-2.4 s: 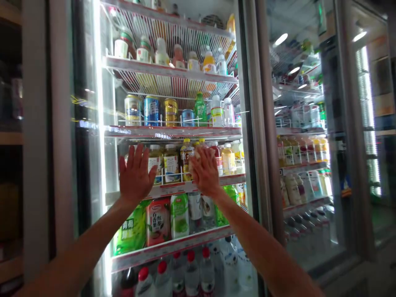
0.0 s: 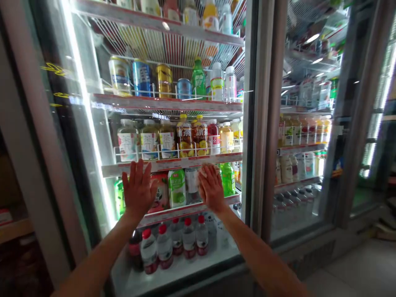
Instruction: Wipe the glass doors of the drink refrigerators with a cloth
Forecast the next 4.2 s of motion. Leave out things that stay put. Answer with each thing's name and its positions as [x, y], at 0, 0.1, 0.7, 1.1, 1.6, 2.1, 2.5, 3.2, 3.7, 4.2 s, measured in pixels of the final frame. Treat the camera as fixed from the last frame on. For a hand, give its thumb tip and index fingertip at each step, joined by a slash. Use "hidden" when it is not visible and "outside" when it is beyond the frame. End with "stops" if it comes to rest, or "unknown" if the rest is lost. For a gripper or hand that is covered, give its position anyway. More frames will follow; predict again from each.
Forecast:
small white cloth: [206, 178] [225, 174] [211, 191] [207, 201] [205, 206] [193, 181] [157, 193] [104, 205] [121, 202] [168, 155]
right hand: [211, 179]/[211, 165] [220, 177]/[223, 164] [215, 194]/[217, 181] [210, 204]/[211, 191] [203, 213]/[201, 200] [182, 204]/[178, 191] [155, 213]/[145, 203] [108, 223]/[89, 217] [125, 206]/[109, 198] [163, 176]/[156, 161]

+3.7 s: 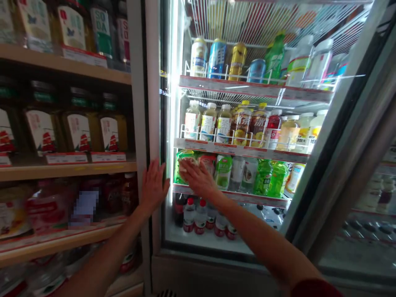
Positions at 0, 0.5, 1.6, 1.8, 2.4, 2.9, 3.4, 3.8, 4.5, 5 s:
small white cloth: [187, 168] [233, 138] [316, 121] [293, 123] [286, 113] [269, 105] [295, 91] [245, 105] [227, 100] [234, 117]
left hand: [169, 178]/[164, 162] [196, 153]/[195, 135] [210, 136]/[208, 118] [209, 136]/[209, 117] [210, 112]/[206, 92] [210, 112]/[207, 92] [209, 112]/[206, 92] [239, 121]/[241, 102] [225, 109]/[227, 92] [228, 116]/[231, 102]
right hand: [189, 172]/[180, 162] [223, 156]/[222, 141] [293, 131]/[309, 113] [285, 129]/[295, 110] [280, 123]/[291, 102] [272, 107]/[277, 86] [274, 103]/[284, 80] [231, 127]/[238, 101] [264, 118]/[273, 97] [267, 118]/[272, 101]

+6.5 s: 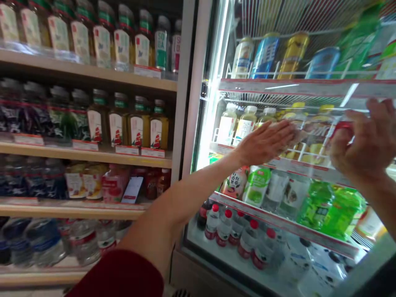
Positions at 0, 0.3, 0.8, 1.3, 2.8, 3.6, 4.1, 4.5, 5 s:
small white cloth: [290, 134] [233, 108] [254, 146] [238, 93] [252, 77] [263, 80] [255, 74] [252, 86] [284, 118]
left hand: [265, 125]/[272, 108] [234, 120]/[234, 102] [244, 144]/[252, 129] [249, 112]/[246, 91] [262, 89]/[269, 66] [270, 92]/[278, 70] [271, 92]/[271, 66] [265, 105]/[264, 80] [279, 125]/[280, 101]
right hand: [334, 135]/[343, 110] [334, 136]/[344, 109] [335, 133]/[344, 109] [339, 131]/[343, 111] [344, 131]/[342, 114] [345, 133]/[343, 116] [347, 132]/[347, 113] [345, 133]/[349, 111] [319, 137]/[319, 114]

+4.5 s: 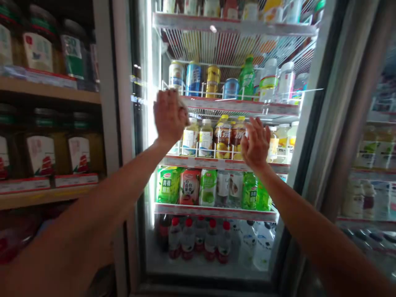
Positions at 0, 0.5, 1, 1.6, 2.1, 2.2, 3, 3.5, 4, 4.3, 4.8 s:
small white cloth: [178, 104] [206, 130] [186, 136] [215, 126] [262, 130] [293, 129] [265, 128] [282, 120] [285, 123] [267, 135] [290, 135]
left hand: [192, 120]/[187, 100] [204, 136]/[202, 116] [192, 151]/[183, 121] [176, 137]/[178, 116] [177, 137]/[178, 117] [179, 137]/[178, 116] [181, 137]/[177, 117] [181, 137]/[177, 118] [185, 139]/[177, 120] [186, 139]/[177, 119] [198, 148]/[191, 127]
right hand: [244, 138]/[243, 123] [227, 143]/[226, 126] [191, 138]/[184, 127] [209, 131]/[204, 120] [260, 131]/[262, 116] [277, 128]/[285, 112] [260, 128]/[263, 114] [266, 123]/[275, 108] [271, 127]/[283, 112] [260, 140]/[266, 125] [272, 142]/[285, 125]

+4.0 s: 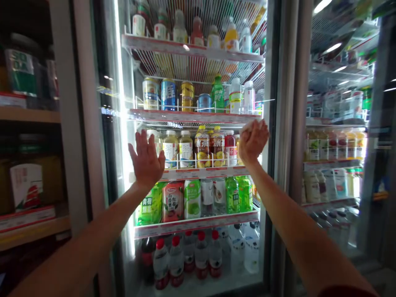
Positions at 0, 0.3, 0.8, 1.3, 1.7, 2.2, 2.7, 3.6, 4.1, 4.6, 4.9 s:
small white cloth: [251, 131] [239, 143] [255, 141] [239, 143] [251, 150] [223, 161] [232, 170] [203, 173] [203, 168] [181, 167] [194, 179]
left hand: [163, 153]/[153, 135] [164, 153]/[153, 134] [178, 160]/[168, 141] [177, 161]/[169, 142] [178, 166]/[171, 147] [182, 173]/[177, 154] [186, 180]/[183, 163] [195, 185]/[197, 170] [200, 173]/[200, 160] [183, 170]/[184, 156] [190, 182]/[194, 169]
right hand: [240, 136]/[248, 122] [233, 147]/[237, 134] [243, 148]/[251, 133] [233, 150]/[241, 133] [243, 156]/[258, 142] [228, 166]/[229, 150] [234, 174]/[238, 158] [200, 184]/[202, 168] [236, 176]/[244, 160] [237, 174]/[240, 161] [237, 174]/[240, 161]

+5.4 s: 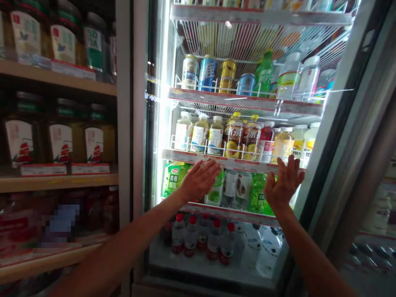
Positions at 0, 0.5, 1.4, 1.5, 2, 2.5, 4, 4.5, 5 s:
small white cloth: [210, 168] [183, 159] [182, 147] [187, 150] [218, 165] [232, 178] [190, 157] [194, 172] [179, 151]
left hand: [207, 174]/[216, 164] [189, 164]/[192, 151] [195, 155]/[193, 139] [198, 156]/[198, 140] [215, 167]/[224, 156] [226, 177]/[239, 171] [191, 162]/[198, 149] [188, 171]/[198, 161] [187, 162]/[190, 146]

